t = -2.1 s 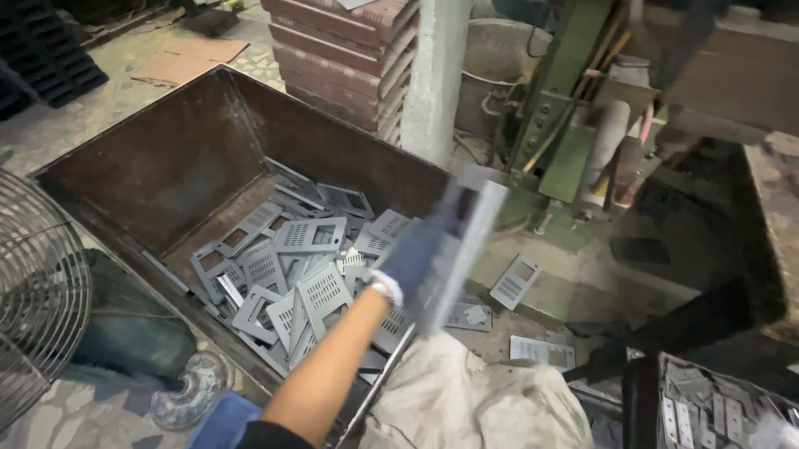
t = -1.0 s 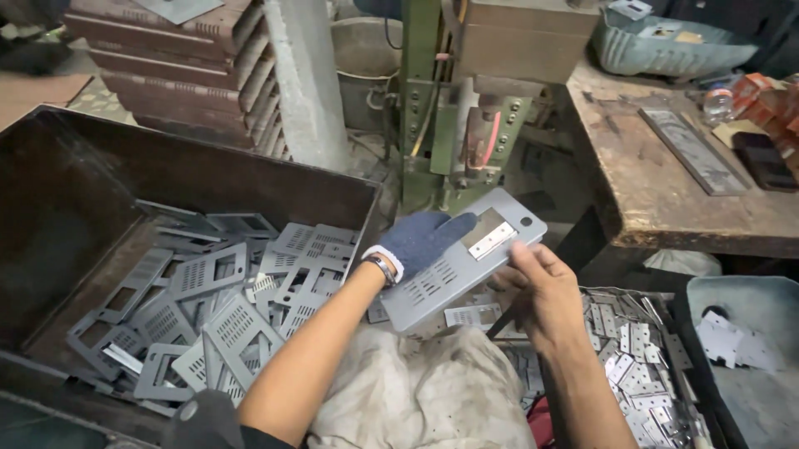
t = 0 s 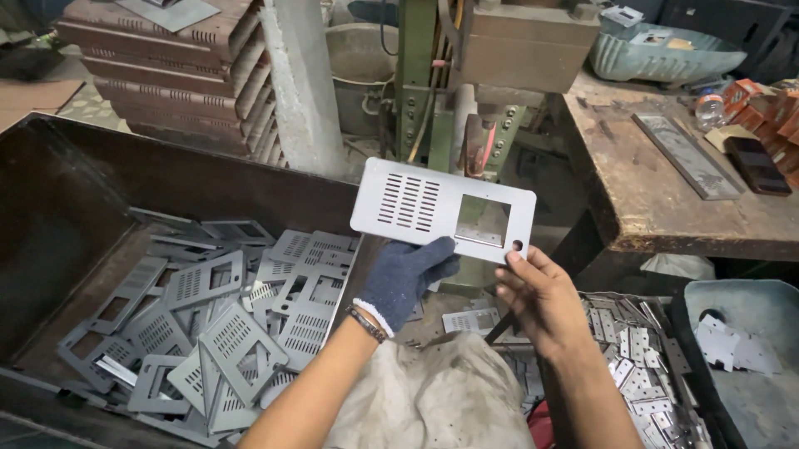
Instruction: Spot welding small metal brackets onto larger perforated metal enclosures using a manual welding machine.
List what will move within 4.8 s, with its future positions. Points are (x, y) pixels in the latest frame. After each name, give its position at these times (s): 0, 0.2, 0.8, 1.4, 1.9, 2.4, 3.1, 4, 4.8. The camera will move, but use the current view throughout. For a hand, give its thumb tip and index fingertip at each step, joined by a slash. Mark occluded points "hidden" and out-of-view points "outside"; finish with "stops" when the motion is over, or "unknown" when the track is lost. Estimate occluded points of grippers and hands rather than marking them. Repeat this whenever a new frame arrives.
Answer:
perforated grey metal panel: (444, 211) (442, 215) (441, 211) (440, 166) (442, 128) (442, 128) (448, 132) (449, 134) (438, 130)
small metal hinge: (479, 241) (478, 240) (479, 236) (478, 186) (478, 138) (478, 137) (481, 139) hidden (468, 141)
left hand: (441, 244)/(445, 237) (432, 237)/(439, 231) (433, 236)/(440, 230) (432, 187)/(435, 176) (438, 138)/(439, 134) (437, 137)/(435, 135) (411, 142)/(411, 142) (423, 139)/(417, 132) (400, 139)/(398, 138)
right hand: (515, 256)/(511, 249) (517, 255)/(510, 250) (519, 249)/(513, 247) (522, 200)/(515, 200) (517, 146)/(514, 150) (517, 145)/(513, 148) (520, 144)/(520, 147) (533, 152)/(529, 157) (508, 146)/(507, 149)

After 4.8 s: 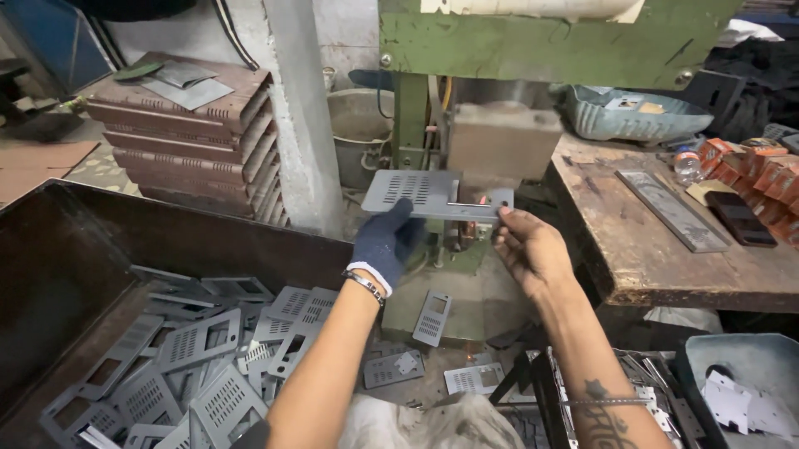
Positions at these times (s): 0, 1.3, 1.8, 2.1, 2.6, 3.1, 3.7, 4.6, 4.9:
perforated grey metal panel: (439, 196) (476, 417) (479, 384) (482, 360) (487, 314) (471, 304) (476, 312) (464, 329) (466, 333)
small metal hinge: (468, 206) hidden hidden hidden (463, 338) (446, 324) (444, 330) (435, 349) (435, 350)
small square metal plate with holes: (725, 398) (725, 398) (764, 397) (781, 396) (605, 331) (467, 333) (458, 345) (450, 365) (449, 367)
left hand: (404, 204)/(402, 203) (440, 420)/(441, 411) unknown
right hand: (506, 210)/(505, 213) (721, 434)/(755, 430) (722, 412)/(768, 426) (768, 406)/(775, 409) (612, 347)/(601, 323) (475, 339)/(488, 321) (490, 330)/(493, 321) (475, 355)/(478, 344) (472, 358)/(476, 347)

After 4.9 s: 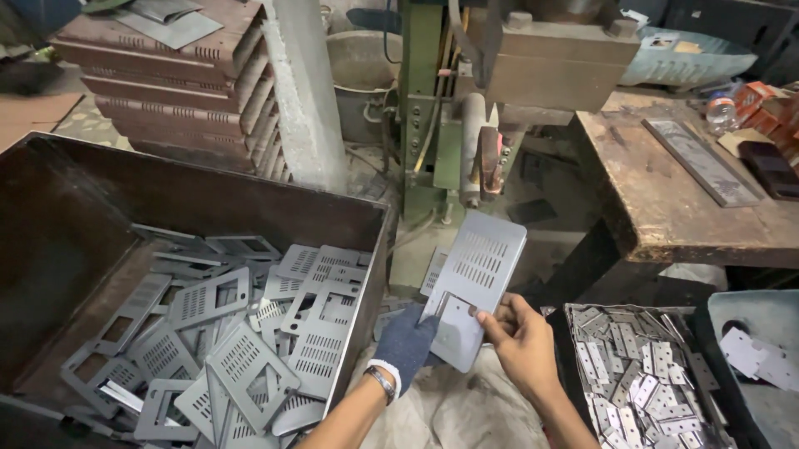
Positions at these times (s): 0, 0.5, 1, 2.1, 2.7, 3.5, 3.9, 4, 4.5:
perforated grey metal panel: (474, 289) (497, 281) (494, 293) (462, 320) (496, 301) (504, 291) (501, 292) (504, 294) (490, 289)
small metal hinge: (442, 307) (459, 303) (462, 320) (444, 355) (466, 313) (471, 312) (469, 305) (469, 307) (459, 306)
small square metal plate with holes: (462, 324) (482, 316) (489, 330) (471, 359) (489, 330) (492, 330) (489, 324) (491, 327) (481, 324)
left hand: (435, 319)/(437, 315) (445, 317)/(460, 302) (449, 312)/(450, 296) (444, 333)/(439, 327) (457, 328)/(465, 320) (455, 328)/(469, 313) (456, 320)/(471, 310) (453, 320)/(469, 307) (451, 327)/(459, 303)
right hand: (481, 314)/(484, 304) (513, 306)/(512, 296) (513, 315)/(510, 304) (481, 336)/(486, 316) (514, 324)/(512, 314) (522, 315)/(516, 307) (521, 317)/(517, 309) (521, 317)/(516, 310) (514, 323)/(508, 303)

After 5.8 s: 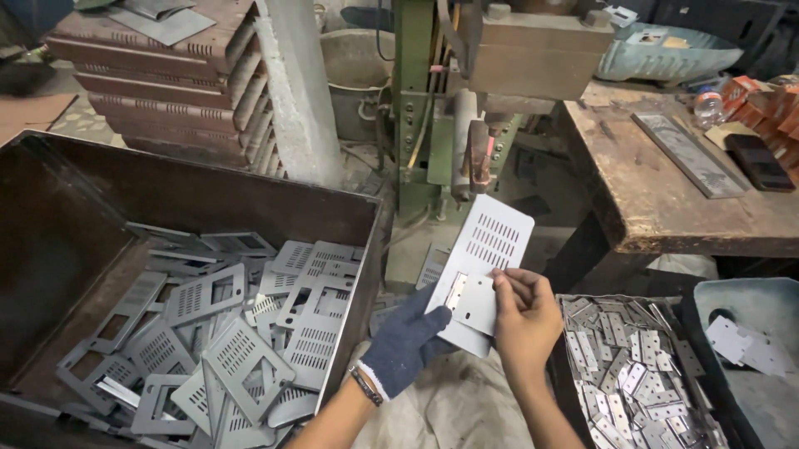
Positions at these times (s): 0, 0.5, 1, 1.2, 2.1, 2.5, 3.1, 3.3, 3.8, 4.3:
perforated grey metal panel: (481, 272) (483, 284) (480, 278) (484, 281) (483, 279) (484, 281) (484, 280) (484, 281) (489, 282) (530, 205)
small metal hinge: (456, 292) (458, 303) (450, 293) (450, 293) (448, 289) (449, 291) (450, 290) (449, 291) (454, 291) (491, 218)
small square metal plate with holes: (478, 304) (479, 310) (473, 309) (471, 308) (469, 306) (470, 307) (471, 307) (470, 307) (474, 307) (516, 234)
left hand: (445, 313)/(451, 285) (459, 328)/(467, 295) (438, 312)/(450, 289) (441, 316)/(449, 296) (439, 314)/(449, 296) (440, 314)/(450, 296) (441, 313)/(448, 295) (441, 315)/(446, 299) (448, 312)/(457, 297) (488, 242)/(493, 235)
right hand: (499, 278)/(506, 275) (489, 290)/(511, 266) (497, 299)/(496, 286) (495, 297)/(499, 290) (493, 300)/(496, 291) (493, 301)/(495, 292) (493, 301)/(497, 292) (494, 301)/(498, 289) (499, 301)/(502, 287) (547, 224)/(546, 207)

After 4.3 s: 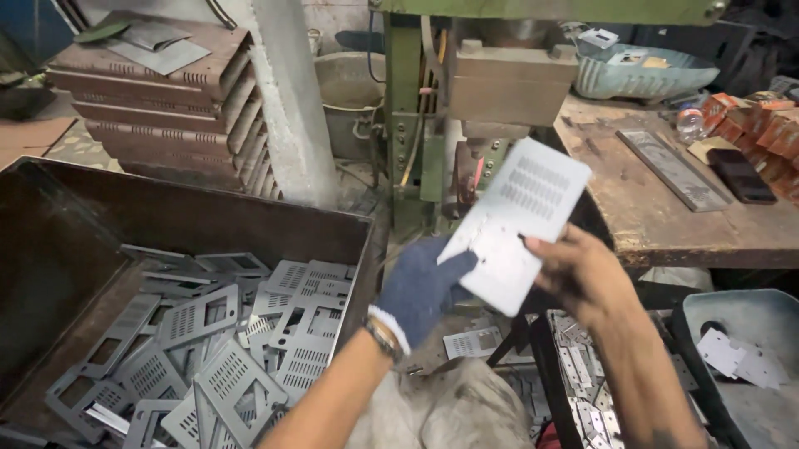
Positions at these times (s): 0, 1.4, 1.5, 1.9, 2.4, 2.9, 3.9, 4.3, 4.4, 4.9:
perforated grey metal panel: (514, 224) (488, 178) (489, 171) (487, 181) (491, 174) (484, 180) (498, 159) (509, 167) (508, 167) (508, 178)
small metal hinge: (477, 237) (459, 179) (459, 173) (460, 174) (461, 175) (463, 170) (466, 160) (481, 168) (481, 168) hidden
small square metal plate with holes: (502, 253) (484, 189) (483, 183) (490, 188) (487, 185) (486, 183) (493, 170) (505, 178) (504, 178) (504, 184)
left hand: (473, 261)/(479, 254) (450, 202)/(451, 192) (452, 196)/(454, 188) (455, 193)/(457, 192) (451, 200)/(449, 186) (456, 192)/(459, 186) (457, 180)/(462, 165) (470, 195)/(470, 183) stops
right hand: (532, 243)/(531, 226) (509, 172)/(507, 167) (509, 169)/(507, 168) (513, 167)/(510, 165) (511, 168)/(512, 164) (516, 165)/(515, 165) (526, 147)/(528, 141) (528, 162)/(525, 160) stops

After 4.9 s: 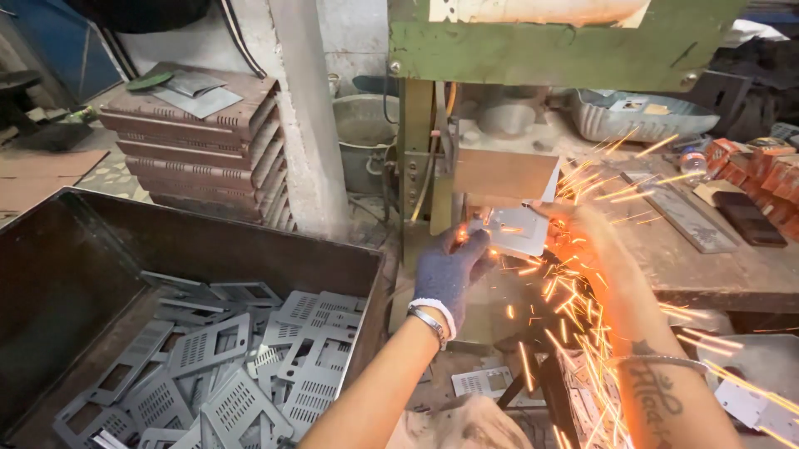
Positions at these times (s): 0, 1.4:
perforated grey metal panel: (517, 220) (551, 240)
small square metal plate with holes: (513, 226) (515, 281)
left hand: (481, 236)/(481, 224) (466, 250)/(471, 266)
right hand: (539, 205)/(533, 204) (552, 279)/(561, 259)

